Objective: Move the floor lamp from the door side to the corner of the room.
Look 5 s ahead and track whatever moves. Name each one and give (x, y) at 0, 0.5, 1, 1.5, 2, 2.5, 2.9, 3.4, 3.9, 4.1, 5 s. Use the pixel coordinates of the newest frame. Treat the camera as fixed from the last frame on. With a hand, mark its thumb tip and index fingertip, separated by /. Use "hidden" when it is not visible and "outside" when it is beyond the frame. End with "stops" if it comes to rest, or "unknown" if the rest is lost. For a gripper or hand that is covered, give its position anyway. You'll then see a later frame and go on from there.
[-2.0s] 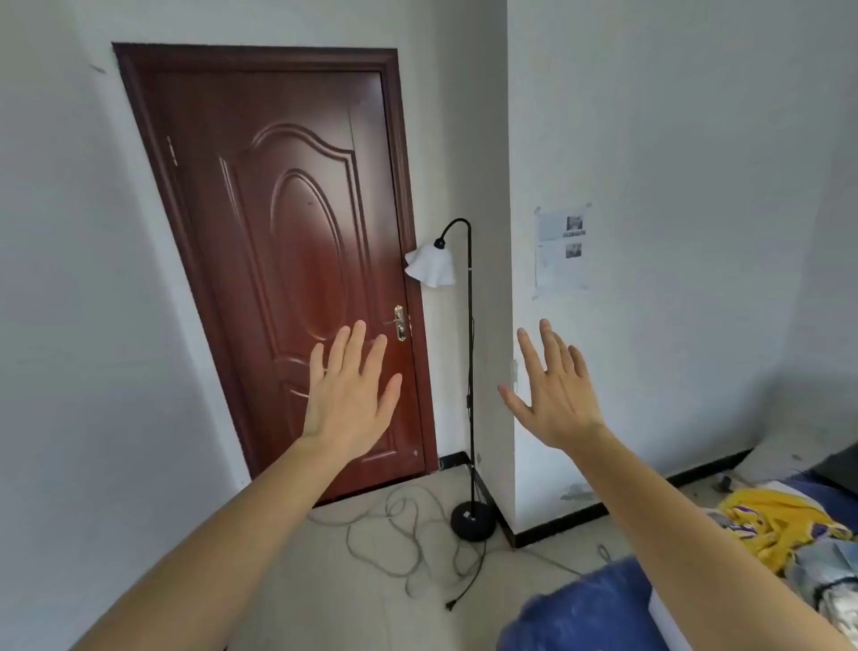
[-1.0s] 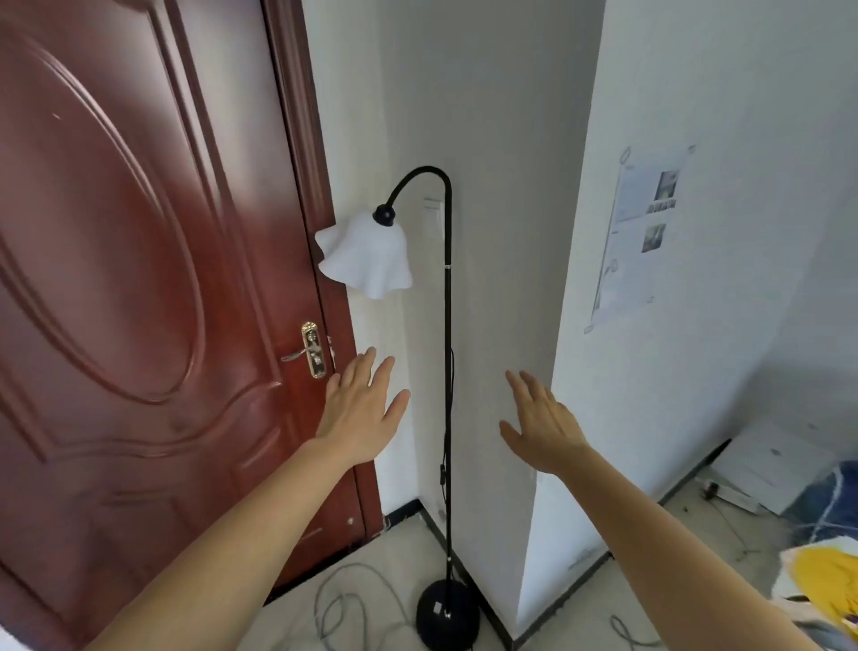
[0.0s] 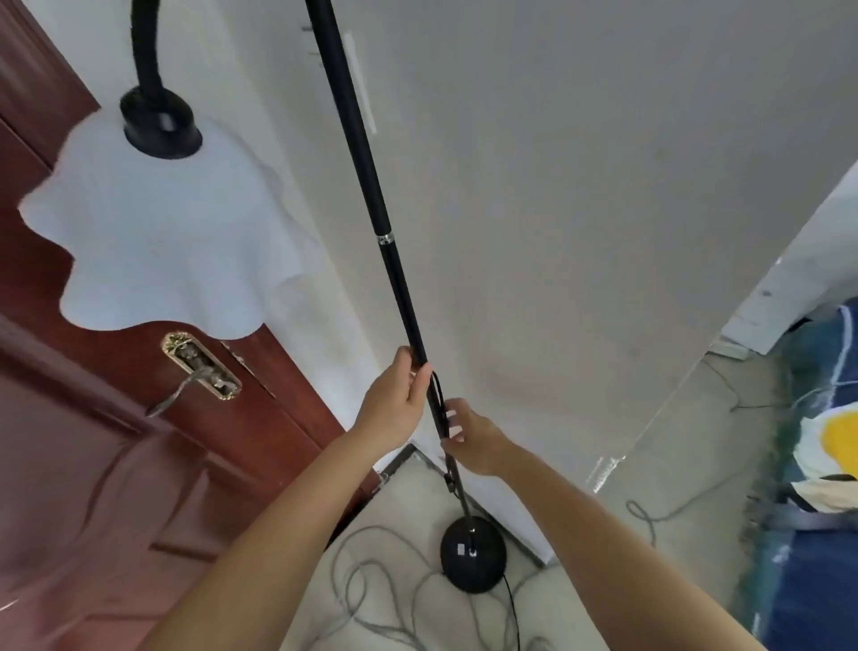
black floor lamp with white shade: (421, 365) (449, 425) (548, 515) outside hidden hidden hidden hidden hidden hidden hidden
black power cord with inline switch: (449, 481) (497, 596) (508, 644) outside outside outside hidden hidden hidden hidden hidden
left hand: (429, 363)/(422, 373) (388, 470)/(403, 476) outside unknown
right hand: (451, 443)/(443, 412) (411, 528)/(415, 492) outside unknown

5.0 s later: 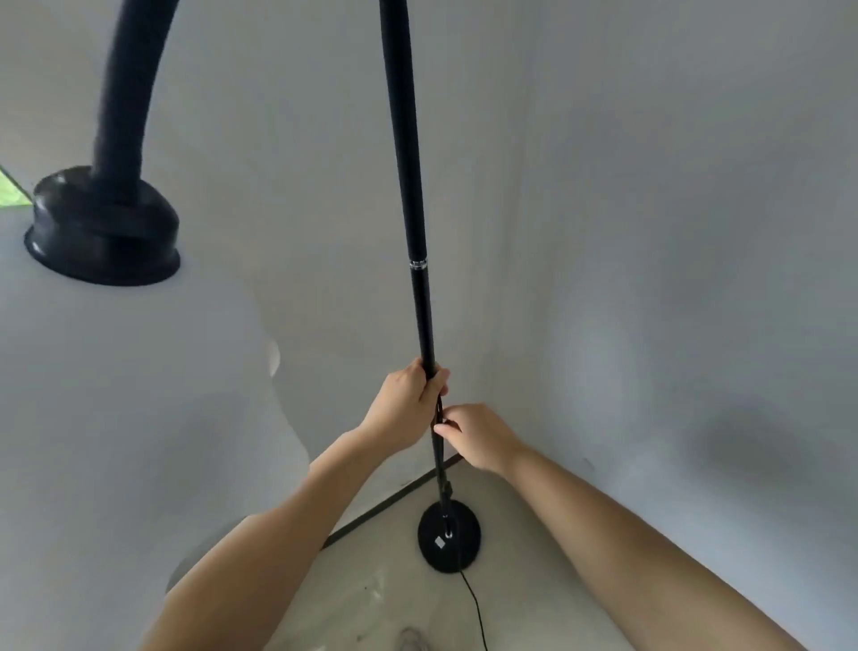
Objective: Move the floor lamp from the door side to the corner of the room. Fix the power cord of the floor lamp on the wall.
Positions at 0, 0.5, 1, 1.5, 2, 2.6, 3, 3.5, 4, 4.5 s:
black floor lamp with white shade: (429, 368) (436, 320) (438, 320) (477, 370) stops
black power cord with inline switch: (459, 564) (442, 487) (534, 514) (602, 556) (643, 548) (642, 532) (639, 523) (610, 515) (591, 508) (589, 482)
left hand: (440, 367)/(440, 385) (456, 332)/(452, 348) (445, 330)/(451, 342) (528, 411)/(535, 447) (579, 353)/(595, 366) (623, 471)/(601, 495) (628, 460)/(625, 475) (603, 497)/(609, 504) (592, 494)/(592, 495) (579, 471)/(580, 471)
right hand: (438, 425)/(454, 442) (451, 391)/(461, 412) (539, 451)/(533, 468) (565, 455)/(547, 466) (631, 488)/(612, 500) (665, 552)/(638, 560) (649, 552)/(634, 563) (615, 540)/(607, 552) (597, 519)/(588, 526) (596, 516)/(589, 507)

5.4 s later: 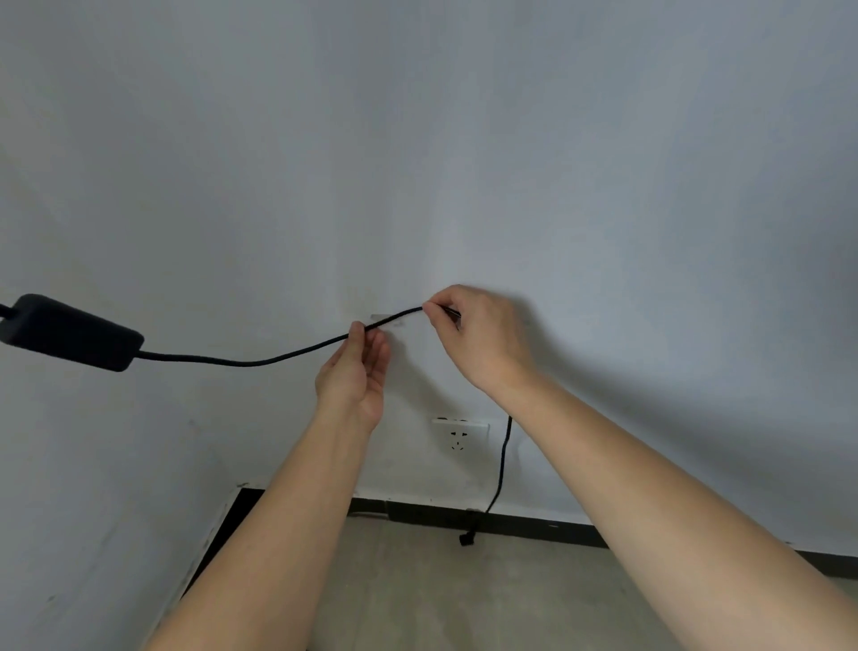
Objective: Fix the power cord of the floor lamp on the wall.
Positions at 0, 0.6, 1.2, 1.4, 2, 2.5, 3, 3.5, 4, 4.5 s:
black power cord with inline switch: (391, 318) (397, 326) (414, 327) (415, 321) (411, 324) (415, 325) stops
left hand: (364, 327)/(371, 329) (357, 323)/(362, 326) (491, 356)/(489, 364) (493, 342)/(494, 346) (486, 333)/(488, 337) (483, 332)/(483, 334) (548, 393)/(551, 393) (534, 384)/(536, 388) (533, 384)/(535, 388) (479, 478)/(470, 424)
right hand: (432, 302)/(431, 310) (511, 399)/(507, 413) (515, 371)/(508, 383) (533, 365)/(530, 374) (549, 328)/(543, 331) (578, 432)/(565, 430) (569, 429)/(560, 429) (574, 419)/(571, 420) (548, 470)/(540, 463) (518, 509)/(529, 505)

